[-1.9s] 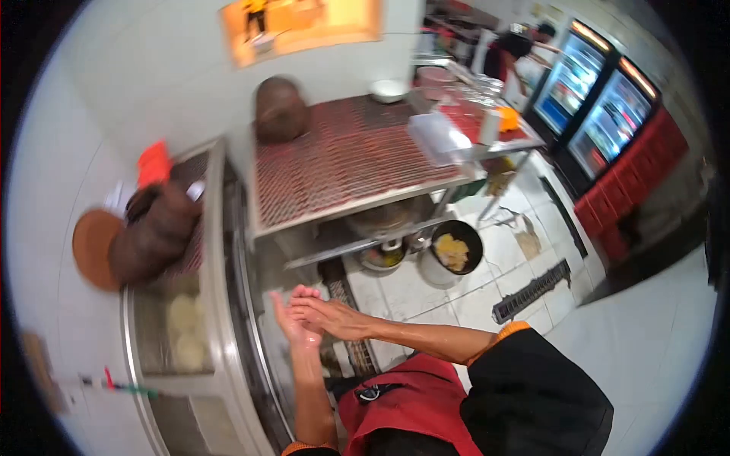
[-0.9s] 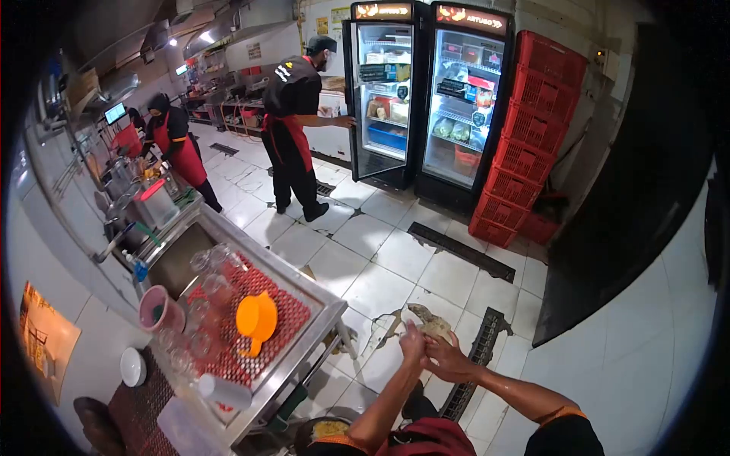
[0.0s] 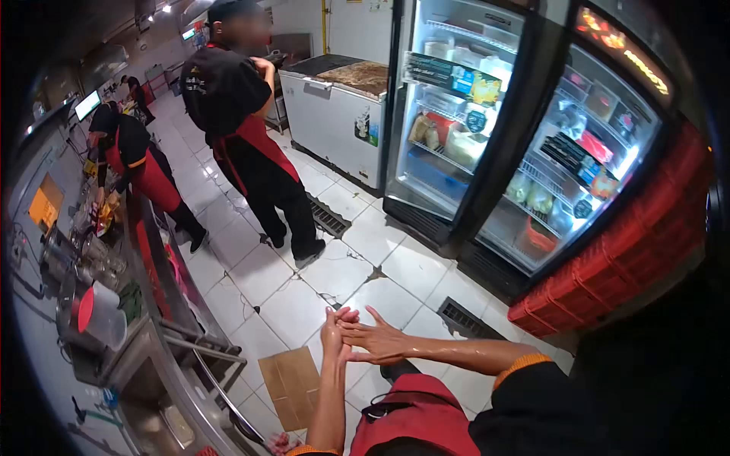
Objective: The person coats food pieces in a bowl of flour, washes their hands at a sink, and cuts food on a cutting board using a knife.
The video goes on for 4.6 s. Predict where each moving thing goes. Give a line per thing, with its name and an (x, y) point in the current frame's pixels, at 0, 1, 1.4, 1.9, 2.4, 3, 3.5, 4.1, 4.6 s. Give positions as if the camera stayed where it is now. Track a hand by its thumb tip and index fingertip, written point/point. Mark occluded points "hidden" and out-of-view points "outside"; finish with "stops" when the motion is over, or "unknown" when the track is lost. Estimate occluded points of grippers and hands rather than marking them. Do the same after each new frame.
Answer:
left hand: (325, 309)/(347, 309) (205, 195)/(210, 196) (200, 179)/(203, 178) (178, 146)/(181, 149) (164, 149)/(165, 149) (155, 128)/(156, 129) (154, 119)/(155, 120) (154, 121)/(155, 122) (147, 118)/(148, 120)
right hand: (350, 357)/(340, 337) (311, 167)/(316, 164) (221, 123)/(224, 121) (227, 112)/(230, 113) (162, 88)/(161, 85) (161, 80)/(157, 81) (166, 93)/(165, 95) (146, 115)/(146, 116) (137, 124)/(137, 125)

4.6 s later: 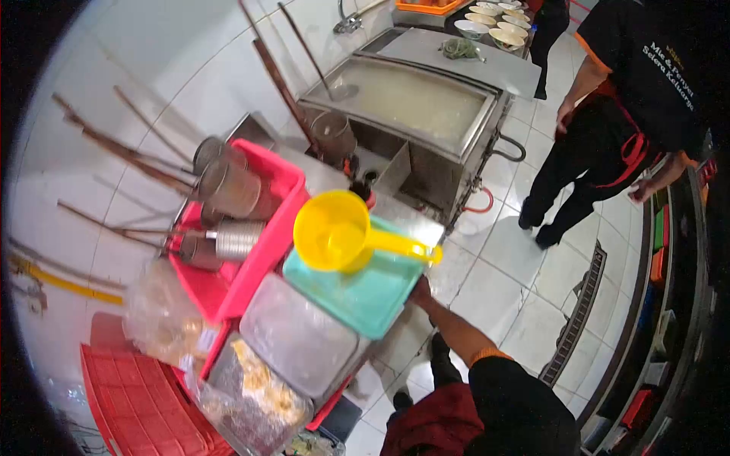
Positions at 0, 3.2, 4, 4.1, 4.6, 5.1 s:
left hand: outside/(358, 454) (565, 351)/(568, 335) (680, 349)/(682, 346) (687, 345)/(689, 347) unknown
right hand: (407, 274)/(404, 273) (536, 348)/(526, 342) (684, 346)/(678, 342) (686, 350)/(681, 340) unknown

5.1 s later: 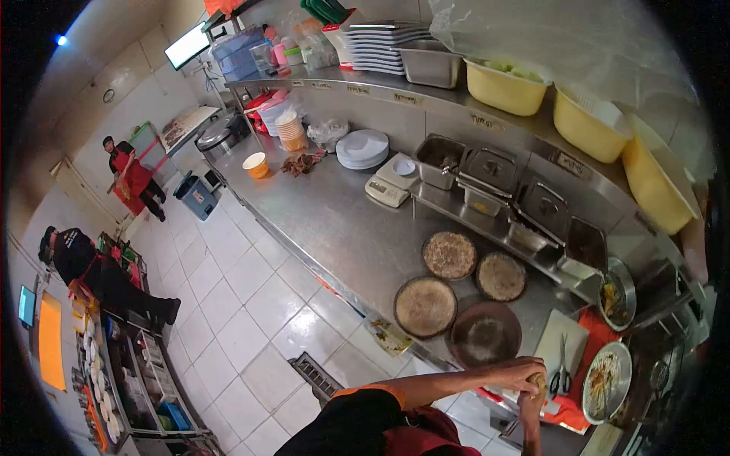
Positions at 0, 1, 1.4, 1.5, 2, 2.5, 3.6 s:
clear plastic bag of small food items: (327, 133) (326, 130) (322, 134) (327, 141) (326, 141) (328, 138) (330, 149)
left hand: (534, 392)/(541, 374) (315, 137)/(312, 139) (308, 149)/(309, 142) (305, 151)/(306, 147) (295, 144)/(290, 127) (292, 142)/(288, 124) (274, 148)/(275, 141)
right hand: (524, 383)/(527, 379) (427, 244)/(438, 248) (314, 126)/(310, 125) (330, 129)/(328, 129) (337, 135)/(339, 134) (317, 138)/(317, 136) (318, 137)/(320, 135)

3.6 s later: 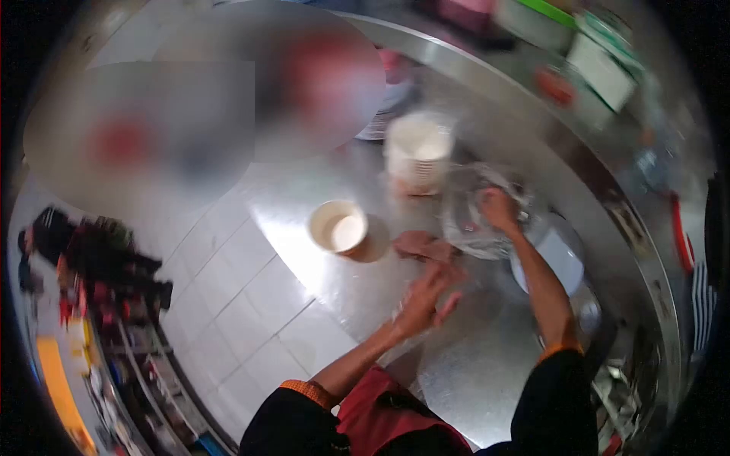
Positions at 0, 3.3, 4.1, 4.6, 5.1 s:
clear plastic bag of small food items: (481, 211) hidden (494, 226) stops
left hand: (453, 297)/(458, 277) (127, 353)/(130, 352) outside outside unknown
right hand: (484, 204)/(484, 195) (69, 361)/(70, 362) outside outside unknown

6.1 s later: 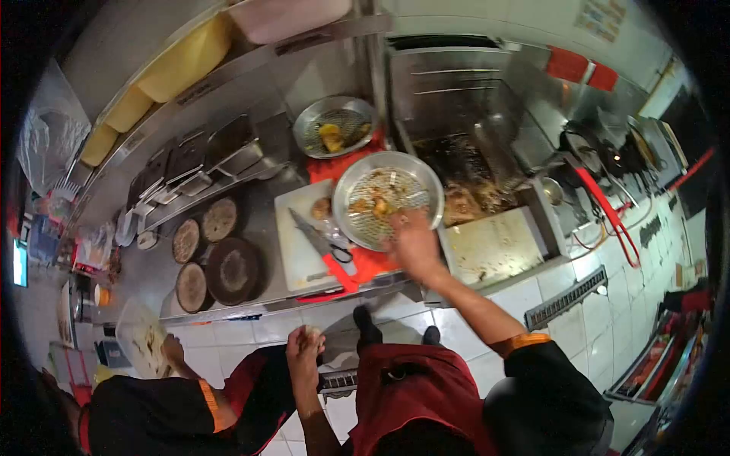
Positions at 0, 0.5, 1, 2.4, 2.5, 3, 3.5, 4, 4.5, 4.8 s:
handful of small pale food items: (310, 335) (284, 229) (282, 232) (320, 287) (321, 289) (331, 295) (327, 297) (324, 297) (332, 266) (321, 261)
metal skimmer ladle: (502, 142) (502, 142) (519, 118) (486, 204) (485, 204) (474, 206) (468, 197) (459, 189) (462, 205) (485, 240)
golden fried chicken piece: hidden hidden hidden hidden hidden hidden (450, 192) (443, 180) (445, 191) (470, 222)
left hand: (313, 333)/(306, 325) (289, 226)/(285, 219) (285, 225)/(284, 221) (324, 281)/(316, 278) (326, 285)/(317, 281) (333, 289)/(325, 286) (328, 293)/(322, 288) (325, 290)/(317, 287) (337, 260)/(331, 253) (376, 216)/(384, 191)
right hand: (388, 235)/(392, 216) (510, 168)/(524, 160) (535, 187)/(542, 187) (514, 206)/(512, 198) (514, 208)/(512, 198) (512, 212)/(511, 215) (509, 209)/(509, 215) (492, 211)/(490, 209) (488, 235)/(486, 234) (511, 281)/(508, 283)

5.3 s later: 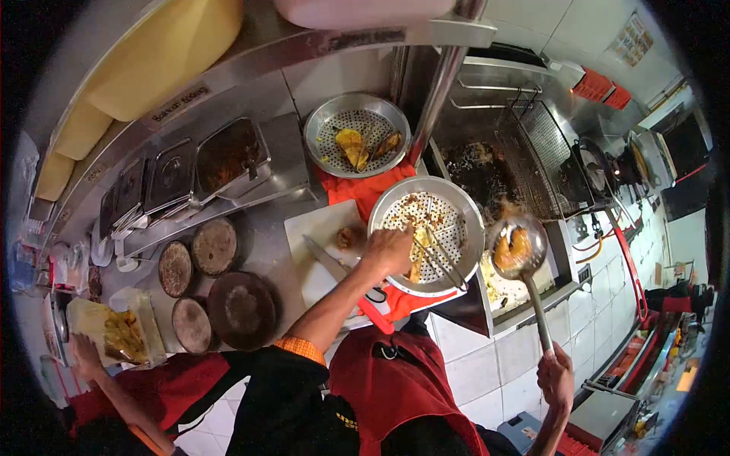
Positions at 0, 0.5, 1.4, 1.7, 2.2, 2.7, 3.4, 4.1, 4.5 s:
handful of small pale food items: (352, 316) (330, 307) (360, 310) (393, 315) (405, 344) (375, 340) (347, 343) (377, 345) (380, 344)
metal skimmer ladle: (527, 276) (395, 154) (502, 237) (518, 208) (504, 207) (498, 188) (497, 172) (484, 195) (494, 201)
golden fried chicken piece: (512, 249) (380, 136) (359, 123) stops
scoop of small fried bits: hidden hidden hidden hidden hidden hidden (491, 153) (475, 182) (482, 184)
left hand: (402, 257)/(403, 236) (337, 315)/(349, 289) (366, 313)/(375, 295) (398, 315)/(400, 299) (406, 342)/(407, 326) (380, 342)/(380, 325) (351, 343)/(352, 326) (381, 341)/(378, 329) (382, 338)/(379, 326)
right hand: (548, 352)/(544, 343) (441, 226)/(441, 214) (535, 322)/(542, 293) (534, 273)/(540, 250) (519, 240)/(515, 239) (503, 211)/(506, 204) (504, 202)/(501, 204) (500, 235)/(497, 236) (509, 244)/(503, 244)

